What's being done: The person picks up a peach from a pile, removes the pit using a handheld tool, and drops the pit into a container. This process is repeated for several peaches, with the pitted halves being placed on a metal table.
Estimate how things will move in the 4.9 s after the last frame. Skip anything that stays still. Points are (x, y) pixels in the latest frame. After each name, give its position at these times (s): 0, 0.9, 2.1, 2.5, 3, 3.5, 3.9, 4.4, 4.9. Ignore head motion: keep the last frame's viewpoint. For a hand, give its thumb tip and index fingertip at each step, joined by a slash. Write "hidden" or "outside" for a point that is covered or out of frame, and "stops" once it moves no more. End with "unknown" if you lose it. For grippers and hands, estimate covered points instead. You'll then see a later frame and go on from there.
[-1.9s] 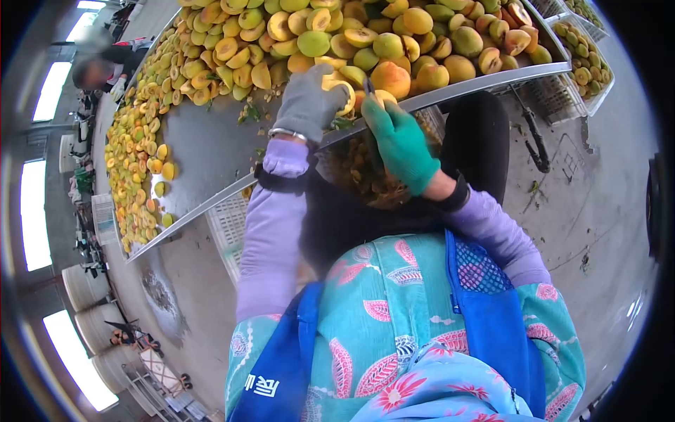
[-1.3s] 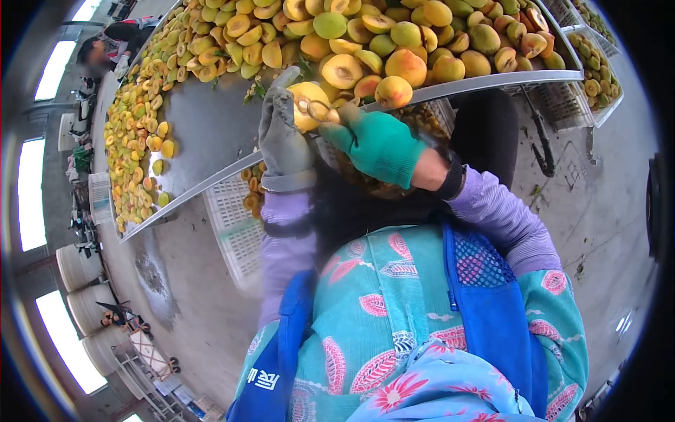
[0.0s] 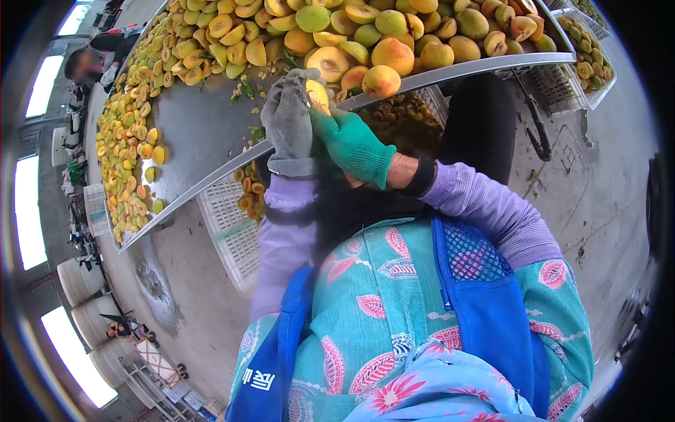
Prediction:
wooden-handled pitting tool: (335, 124) (342, 154) (355, 166) (352, 86) (328, 97) (336, 159) (320, 150) (362, 139) (319, 99)
yellow-orange peach half: (328, 63) (328, 63) (328, 63) (314, 69) (316, 83) (319, 81) (285, 102) hidden hidden
left hand: (296, 77)/(313, 74) (297, 73)/(315, 67) (210, 160)/(202, 159) (330, 69)/(316, 57) (292, 68)/(304, 63) (311, 66)/(317, 61) (261, 92)/(292, 88) (307, 76)/(283, 81) (273, 76)/(299, 70)
right hand: (311, 112)/(312, 130) (312, 106)/(311, 144) (333, 130)/(335, 157) (345, 85)/(352, 91) (322, 114)/(325, 101) (308, 97)/(308, 129) (288, 118)/(294, 150) (340, 103)/(339, 126) (314, 111)/(314, 105)

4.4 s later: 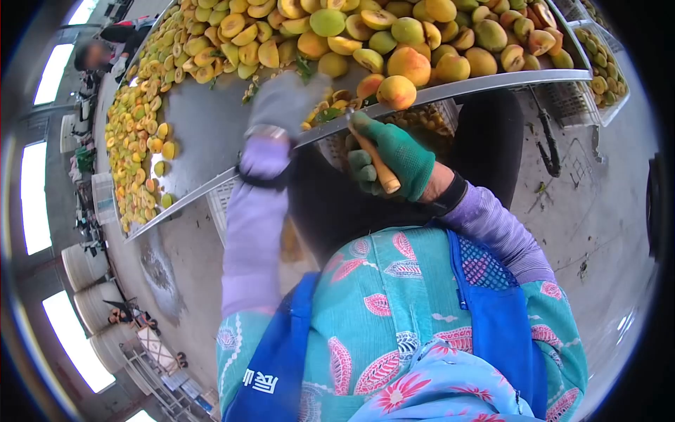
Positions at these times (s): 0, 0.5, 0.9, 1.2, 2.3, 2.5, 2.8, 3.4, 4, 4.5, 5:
wooden-handled pitting tool: (372, 155) (331, 112) (336, 116) (327, 122) (355, 142) (354, 150) (323, 175) (359, 103) (348, 140) (330, 120) (331, 135)
yellow peach half: (315, 99) (313, 103) (324, 101) (317, 106) (338, 80) (324, 95) (259, 146) hidden hidden hidden hidden
small greenish-yellow peach half: (333, 65) (333, 65) (333, 65) (333, 65) (333, 65) (333, 65) (333, 65) (319, 79) (305, 100) (304, 109) (290, 100)
left hand: (320, 84)/(296, 87) (285, 87)/(312, 79) (314, 101)/(310, 85) (286, 90)/(298, 82) (331, 45)/(346, 58) (301, 66)/(327, 73) (228, 136)/(250, 126) (311, 73)/(321, 65) (277, 82)/(305, 79) (277, 89)/(303, 87) (303, 83)/(304, 86)
right hand: (353, 117)/(350, 141) (326, 125)/(326, 118) (320, 120)/(324, 130) (315, 122)/(319, 133) (331, 92)/(328, 129) (330, 104)/(330, 136) (299, 137)/(305, 176) (352, 103)/(354, 117) (331, 90)/(316, 124) (320, 125)/(324, 126) (327, 146)/(343, 142)

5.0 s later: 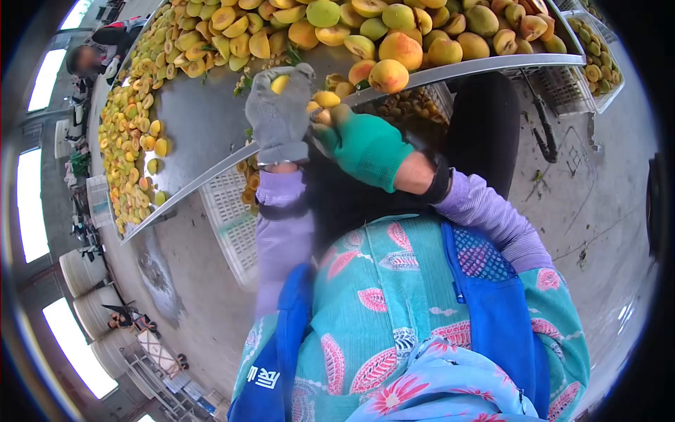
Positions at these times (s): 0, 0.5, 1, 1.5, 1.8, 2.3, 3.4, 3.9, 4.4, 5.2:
wooden-handled pitting tool: (323, 118) (318, 107) (342, 153) (339, 156) (375, 176) (335, 105) (334, 162) (411, 140) (332, 97) (328, 100)
small greenish-yellow peach half: (281, 84) (304, 93) (324, 95) (231, 161) hidden hidden hidden hidden hidden hidden
red-blushed yellow peach half: (388, 76) (388, 76) (388, 76) (388, 76) (396, 74) (323, 87) (250, 144) hidden hidden hidden
reddish-orange peach half: (362, 72) (362, 72) (362, 72) (362, 72) (362, 72) (362, 72) (362, 72) (337, 77) (304, 85) (305, 95)
left hand: (294, 67)/(295, 72) (273, 76)/(298, 70) (305, 60)/(322, 69) (228, 147)/(241, 143) (377, 85)/(370, 55) (293, 69)/(319, 61) (214, 136)/(247, 117) (359, 64)/(344, 59) (272, 78)/(299, 62) (308, 83)/(310, 70)
right hand: (319, 129)/(336, 126) (306, 120)/(325, 118) (315, 105)/(313, 131) (311, 121)/(318, 150) (356, 136)/(352, 159) (328, 114)/(344, 113) (314, 127)/(321, 161) (399, 92)/(396, 117) (323, 101)/(331, 108) (317, 106)/(330, 111)

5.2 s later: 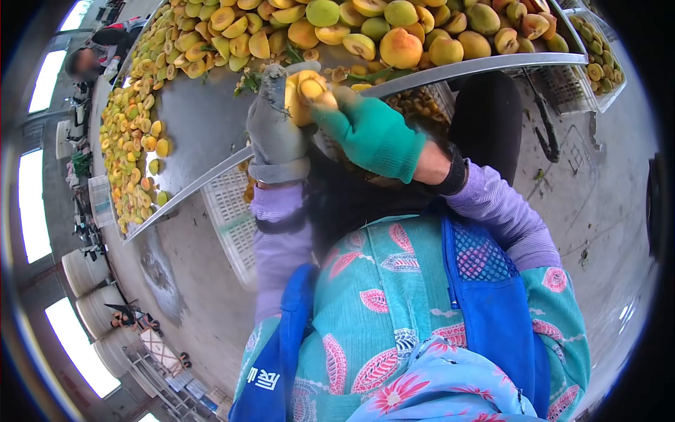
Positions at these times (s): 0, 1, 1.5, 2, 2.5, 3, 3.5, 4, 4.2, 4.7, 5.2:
wooden-handled pitting tool: (327, 101) (334, 111) (361, 158) (353, 175) (375, 154) (365, 84) (343, 71) (328, 110) (329, 112) (346, 164) (339, 150)
reddish-orange peach half: (304, 97) (316, 111) (318, 92) (339, 89) hidden hidden hidden hidden hidden hidden hidden
yellow-green peach half: (360, 45) (360, 45) (360, 45) (360, 45) (360, 45) (315, 56) (314, 89) (311, 106) (317, 106) (315, 96) (320, 81)
left hand: (307, 84)/(309, 71) (291, 80)/(320, 83) (310, 94)/(310, 73) (326, 55)/(341, 66) (235, 135)/(225, 125) (322, 54)/(323, 38) (288, 89)/(299, 66) (300, 86)/(307, 75) (289, 76)/(302, 70) (291, 70)/(308, 70) (311, 43)/(332, 63)
right hand: (316, 108)/(329, 113) (328, 123)/(343, 119) (325, 110)/(325, 143) (324, 100)/(322, 136) (355, 115)/(353, 140) (357, 91)/(365, 101) (332, 75)/(345, 86) (319, 122)/(338, 127) (319, 123)/(338, 129) (310, 112)/(313, 140) (309, 92)/(305, 129)

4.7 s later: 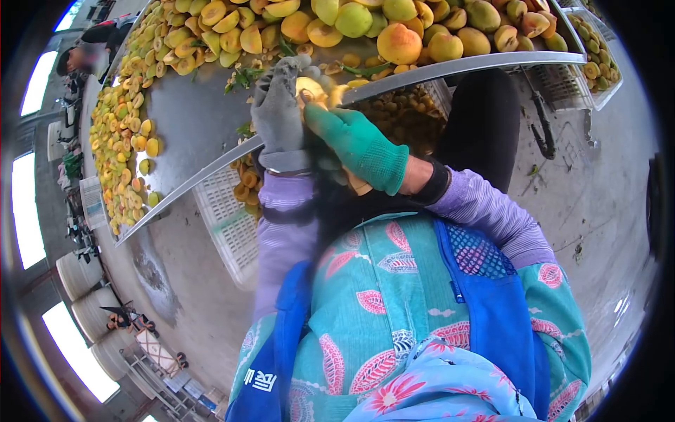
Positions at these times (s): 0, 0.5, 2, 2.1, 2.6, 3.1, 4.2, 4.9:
wooden-handled pitting tool: (344, 165) (337, 150) (302, 90) (296, 95) (306, 107) (351, 152) (333, 151) (297, 145)
yellow-green peach half: (310, 93) (317, 77) hidden hidden hidden hidden hidden hidden
orange-yellow peach half: hidden hidden (281, 91) (284, 94) (296, 91) (314, 89) (316, 87) (272, 87)
left hand: (286, 65)/(303, 66) (308, 37)/(329, 59) (287, 83)/(278, 70) (283, 86)/(279, 75) (264, 74)/(274, 69) (298, 60)/(305, 64) (299, 59)/(316, 68) (240, 71)/(269, 67)
right hand: (306, 110)/(309, 139) (306, 89)/(302, 129) (294, 102)/(314, 102) (290, 108)/(310, 105) (293, 111)/(299, 122) (305, 102)/(313, 134) (305, 96)/(309, 134) (272, 101)/(270, 139)

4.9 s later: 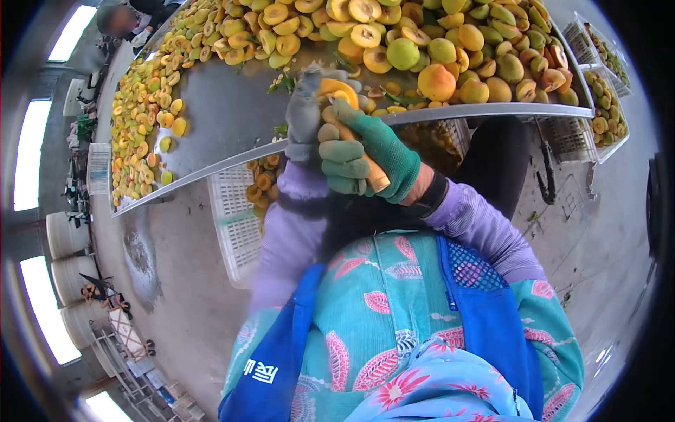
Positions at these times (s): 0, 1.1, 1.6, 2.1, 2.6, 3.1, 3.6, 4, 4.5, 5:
wooden-handled pitting tool: (354, 145) (369, 106) (367, 111) (383, 156) (390, 164) (390, 149) (365, 161) (394, 141) (428, 139) (376, 98)
small yellow peach half: hidden (358, 95) (361, 91) (371, 98) (388, 89) (387, 91) (333, 114) (239, 184) hidden hidden
pale yellow peach half: (365, 36) (365, 36) (365, 36) (365, 36) (365, 36) (365, 36) (365, 36) (365, 36) (365, 57) (365, 86)
left hand: (315, 71)/(338, 75) (342, 69)/(361, 69) (342, 73)/(354, 68) (370, 66)/(382, 87) (392, 57)/(397, 82) (392, 65)/(399, 88) (311, 81)/(347, 92) (235, 169)/(233, 169) (384, 47)/(370, 30) (354, 64)/(364, 63)
right hand: (340, 103)/(334, 134) (353, 124)/(362, 120) (359, 108)/(354, 131) (381, 102)/(372, 135) (377, 93)/(370, 123) (381, 95)/(370, 124) (347, 123)/(349, 153) (377, 107)/(377, 140) (419, 89)/(410, 113) (371, 102)/(380, 113)

